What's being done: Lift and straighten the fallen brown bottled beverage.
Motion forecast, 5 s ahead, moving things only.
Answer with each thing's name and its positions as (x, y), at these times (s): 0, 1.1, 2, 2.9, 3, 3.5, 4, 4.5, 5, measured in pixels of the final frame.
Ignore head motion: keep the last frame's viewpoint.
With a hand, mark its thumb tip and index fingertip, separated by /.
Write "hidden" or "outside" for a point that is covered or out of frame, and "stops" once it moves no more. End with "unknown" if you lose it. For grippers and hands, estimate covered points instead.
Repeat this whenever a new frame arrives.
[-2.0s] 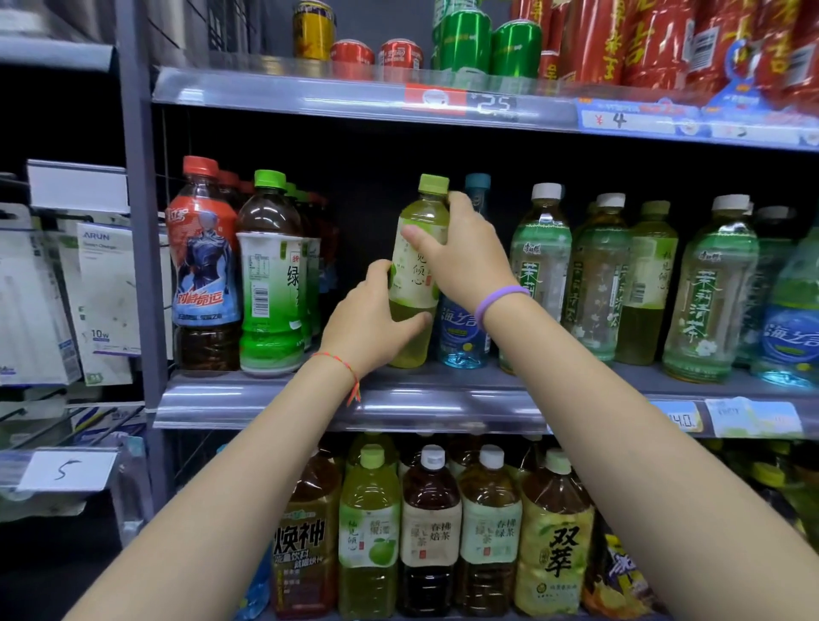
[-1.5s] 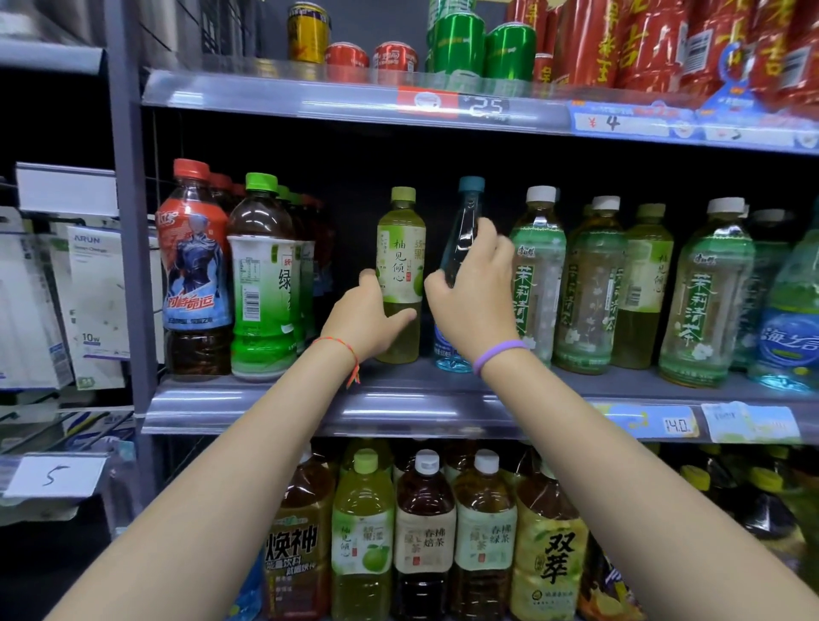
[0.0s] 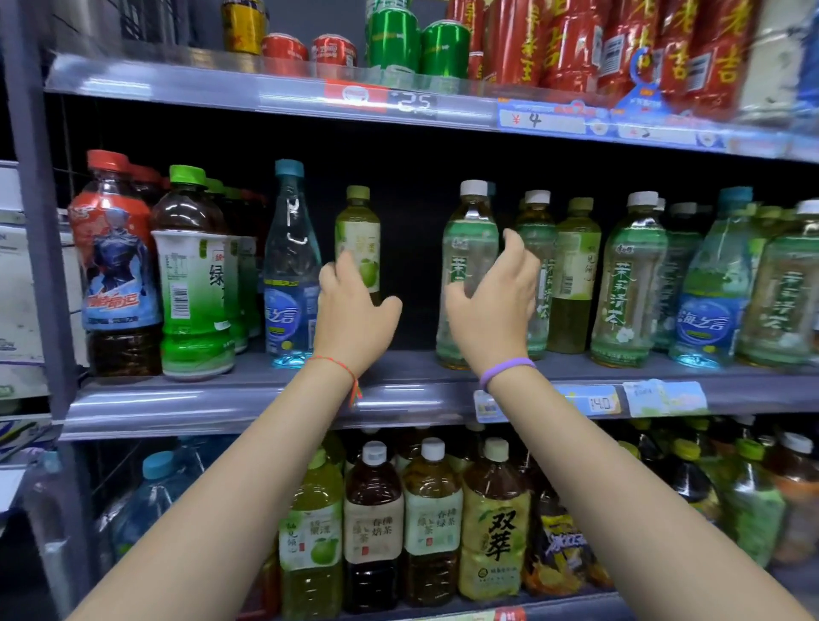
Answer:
yellow-green pomelo drink bottle: (358, 262) hidden hidden (397, 260) stops
jasmine tea bottle with white cap: (468, 275) (400, 269) hidden (405, 268) (411, 267) (462, 271) (462, 267) (453, 269) (453, 269)
clear blue bottle with blue cap: hidden (482, 259) (429, 267) (319, 266) stops
jasmine tea bottle with white cap: (535, 273) (535, 273) (535, 273) (535, 273) (535, 273) (531, 275) (509, 269) stops
jasmine tea bottle with white cap: (631, 280) (631, 280) (631, 280) (631, 280) (631, 280) (631, 280) (631, 280) (628, 280) (566, 278)
left hand: (387, 301)/(355, 258) (414, 302)/(378, 273) (457, 305)/(400, 231) (354, 308)/(369, 262) (377, 306)/(388, 269) (469, 308)/(433, 274) (485, 311)/(447, 265) (608, 313)/(587, 272) (608, 301)/(598, 256)
right hand: (458, 284)/(503, 238) (476, 293)/(457, 238) (413, 235)/(391, 208) (380, 306)/(411, 293) (383, 309)/(407, 300) (535, 285)/(557, 260) (551, 302)/(546, 307) (616, 302)/(642, 293) (658, 295)/(647, 277)

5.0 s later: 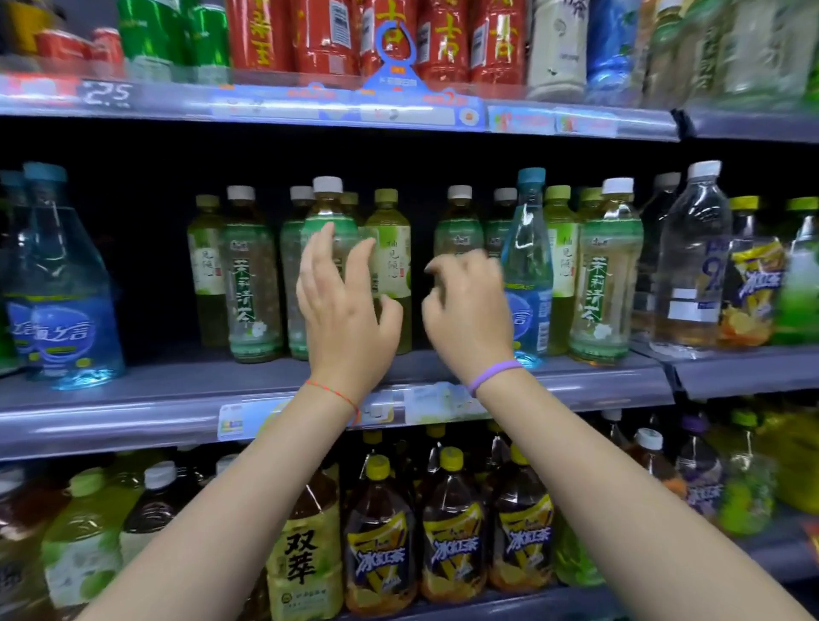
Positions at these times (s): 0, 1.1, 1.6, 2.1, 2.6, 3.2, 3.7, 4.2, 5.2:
yellow-green pomelo drink bottle: (386, 269) (386, 269) (386, 269) (386, 269) (386, 269) (380, 267) (356, 274) stops
clear blue bottle with blue cap: (526, 269) (288, 227) (128, 275) (126, 278) (126, 278) (126, 278) (126, 278) (126, 278) hidden
jasmine tea bottle with white cap: (458, 250) (458, 250) (458, 250) (458, 250) (458, 250) (458, 250) (458, 250) (440, 265) (486, 270)
jasmine tea bottle with white cap: (502, 250) (502, 250) (502, 250) (502, 250) (502, 250) (502, 250) (502, 250) (514, 264) (523, 268)
jasmine tea bottle with white cap: (607, 271) (607, 271) (607, 271) (607, 271) (607, 271) (607, 271) (607, 271) (607, 271) (580, 273)
left hand: (379, 298)/(365, 250) (214, 288)/(209, 261) (83, 317)/outside (103, 298)/(129, 297) (351, 289)/(364, 270) (411, 314)/(405, 307) (441, 287)/(424, 259) (445, 288)/(427, 226) (485, 305)/(477, 239)
right hand: (439, 288)/(435, 270) (244, 277)/(284, 263) (86, 308)/(155, 277) (170, 255)/(179, 241) (376, 330)/(359, 343) (451, 328)/(427, 322) (488, 289)/(493, 300) (502, 308)/(510, 302) (558, 290)/(591, 287)

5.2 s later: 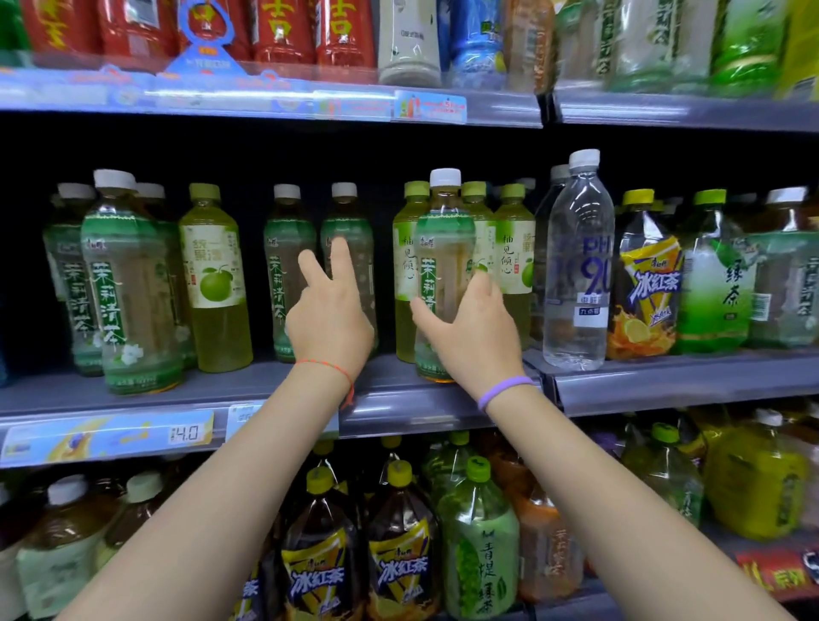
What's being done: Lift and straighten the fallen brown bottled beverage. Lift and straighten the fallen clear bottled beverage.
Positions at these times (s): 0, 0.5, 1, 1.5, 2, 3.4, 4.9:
jasmine tea bottle with white cap: (347, 270) (325, 265) stops
jasmine tea bottle with white cap: (444, 275) (377, 276) (358, 276) (350, 274) stops
yellow-green pomelo drink bottle: (477, 262) (477, 262) (477, 262) (455, 270) (435, 267) (431, 268) hidden
yellow-green pomelo drink bottle: (514, 266) (514, 266) (514, 266) (514, 266) (515, 267) (408, 278) (408, 278)
clear blue bottle with blue cap: hidden hidden hidden (488, 246) (488, 246) (480, 262) (259, 240)
left hand: (351, 311)/(335, 239) (399, 290)/(338, 252) (390, 302)/(326, 263) (424, 305)/(425, 291) (448, 323)/(460, 299) (427, 283)/(404, 220) (242, 254)/(272, 237)
right hand: (415, 295)/(460, 291) (444, 299)/(441, 279) (423, 315)/(419, 296) (463, 299)/(466, 291) (494, 322)/(491, 264) (462, 300)/(473, 281) (249, 217)/(283, 230)

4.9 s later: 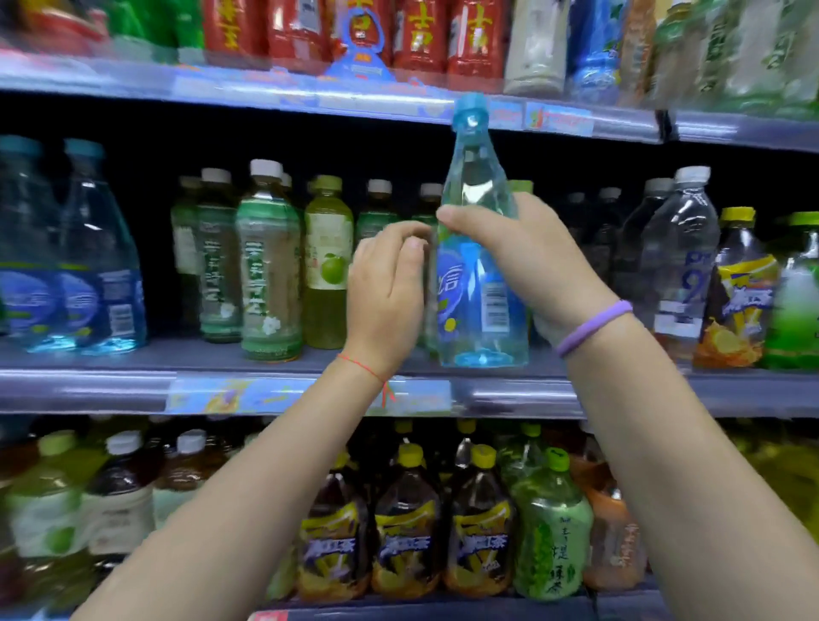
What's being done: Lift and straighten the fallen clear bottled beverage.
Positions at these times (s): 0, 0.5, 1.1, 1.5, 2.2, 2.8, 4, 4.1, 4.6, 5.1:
clear blue bottle with blue cap: (26, 250) (26, 250) (23, 245) (35, 246) outside outside hidden hidden hidden hidden
yellow-green pomelo drink bottle: (506, 276) (506, 276) (506, 276) (506, 276) (506, 276) (506, 276) (509, 273) (524, 275) (571, 275) (529, 277)
clear blue bottle with blue cap: (479, 237) (77, 219) (79, 249) (75, 249) outside outside hidden hidden hidden hidden
left hand: (391, 244)/(412, 231) (76, 271)/(2, 215) (53, 278)/outside (43, 294)/(4, 233) (34, 294)/(2, 241) outside (507, 302)/(503, 290) (514, 294)/(503, 282) (547, 279)/(522, 279) (519, 267)/(474, 265)
right hand: (422, 214)/(437, 226) (77, 236)/(144, 198) (87, 298)/(162, 277) (77, 306)/(149, 284) (68, 311)/(82, 282) (123, 297)/(114, 290) (497, 302)/(518, 292) (512, 299)/(535, 290) (555, 299)/(583, 288) (556, 293)/(538, 292)

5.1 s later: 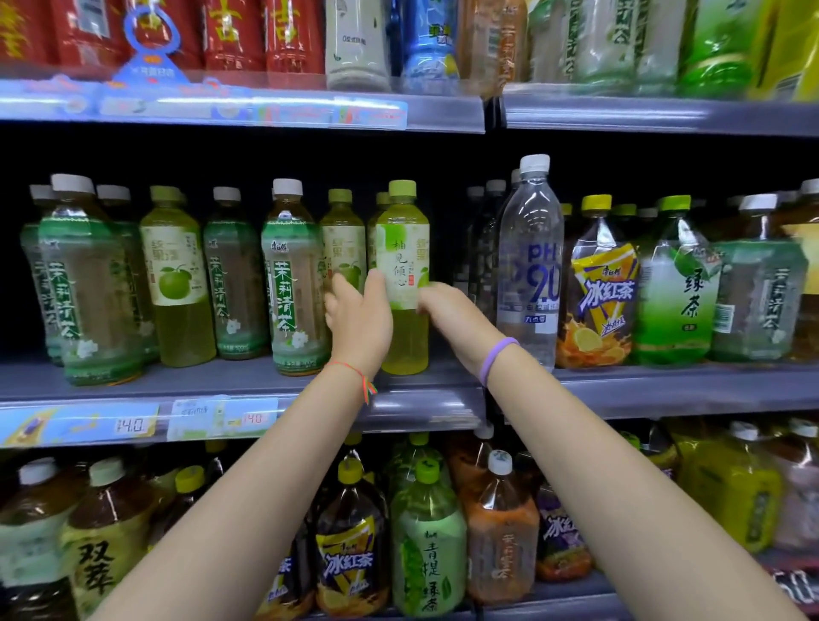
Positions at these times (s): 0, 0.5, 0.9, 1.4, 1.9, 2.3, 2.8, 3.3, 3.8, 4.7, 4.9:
yellow-green pomelo drink bottle: (175, 277) (175, 277) (175, 277) (175, 277) (175, 277) (173, 272) (204, 273) (167, 277) (271, 246) (376, 273) (376, 273)
jasmine tea bottle with white cap: (293, 277) (293, 277) (293, 277) (293, 277) (295, 278) (297, 275) (291, 275) (254, 275) (228, 273) stops
yellow-green pomelo drink bottle: (342, 269) (354, 266) (372, 267) (395, 268) stops
yellow-green pomelo drink bottle: (379, 262) (410, 267) (432, 269) (459, 260) (462, 269) stops
yellow-green pomelo drink bottle: (402, 278) (402, 278) (402, 278) (423, 278) stops
left hand: (370, 271)/(339, 270) (355, 255)/(351, 277) (373, 264)/(400, 274) (405, 276)/(421, 285) (215, 297)/(188, 276) (211, 300)/(145, 268) (228, 302)/(179, 287) (193, 298)/(168, 274) (303, 273)/(273, 235) (265, 283)/(271, 266) (139, 290)/(80, 248)
right hand: (402, 297)/(398, 296) (422, 249)/(397, 265) (449, 254)/(417, 264) (427, 253)/(465, 222) (269, 305)/(325, 293) (268, 303)/(317, 300) (264, 309)/(311, 306) (231, 318)/(270, 311) (323, 280)/(306, 288) (302, 325)/(309, 324) (208, 327)/(208, 333)

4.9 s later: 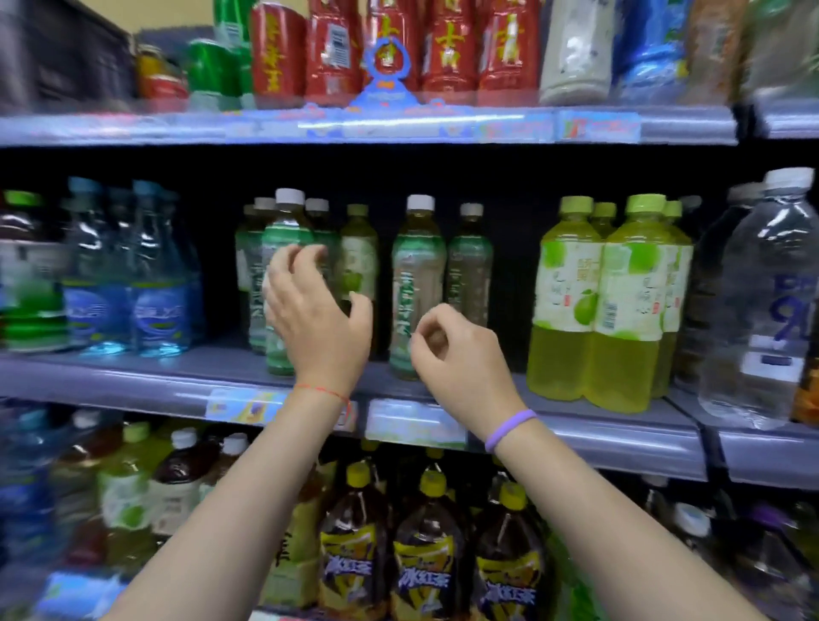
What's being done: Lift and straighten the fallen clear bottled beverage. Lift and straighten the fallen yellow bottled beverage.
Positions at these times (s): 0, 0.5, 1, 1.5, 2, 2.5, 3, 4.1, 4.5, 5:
jasmine tea bottle with white cap: (322, 262) (322, 271) (287, 271) (280, 276) stops
jasmine tea bottle with white cap: (289, 282) (285, 279) (213, 274) (229, 277) stops
jasmine tea bottle with white cap: (470, 275) (470, 275) (470, 275) (470, 275) (470, 275) (470, 275) (470, 275) (455, 283) (422, 277) (422, 277)
jasmine tea bottle with white cap: (417, 286) (417, 286) (417, 286) (417, 286) (417, 286) (417, 286) (428, 286) (337, 281) (366, 285) (414, 286)
yellow-green pomelo drink bottle: (358, 273) (358, 273) (358, 273) (358, 277) (340, 282) (451, 254) (508, 296) stops
left hand: (351, 295)/(312, 255) (308, 298)/(254, 257) (264, 306)/(260, 248) (279, 311)/(290, 296) (284, 272)/(305, 260) (402, 305)/(407, 286) (453, 324)/(398, 283) (359, 320)/(314, 274) (384, 328)/(355, 289) (261, 307)/(192, 268)
right hand: (414, 335)/(414, 341) (326, 314)/(333, 313) (318, 306)/(335, 297) (327, 283)/(368, 279) (301, 312)/(344, 279) (406, 262)/(452, 246) (472, 278)/(533, 262) (415, 309)/(481, 286) (374, 290)/(408, 281) (334, 317)/(354, 265)

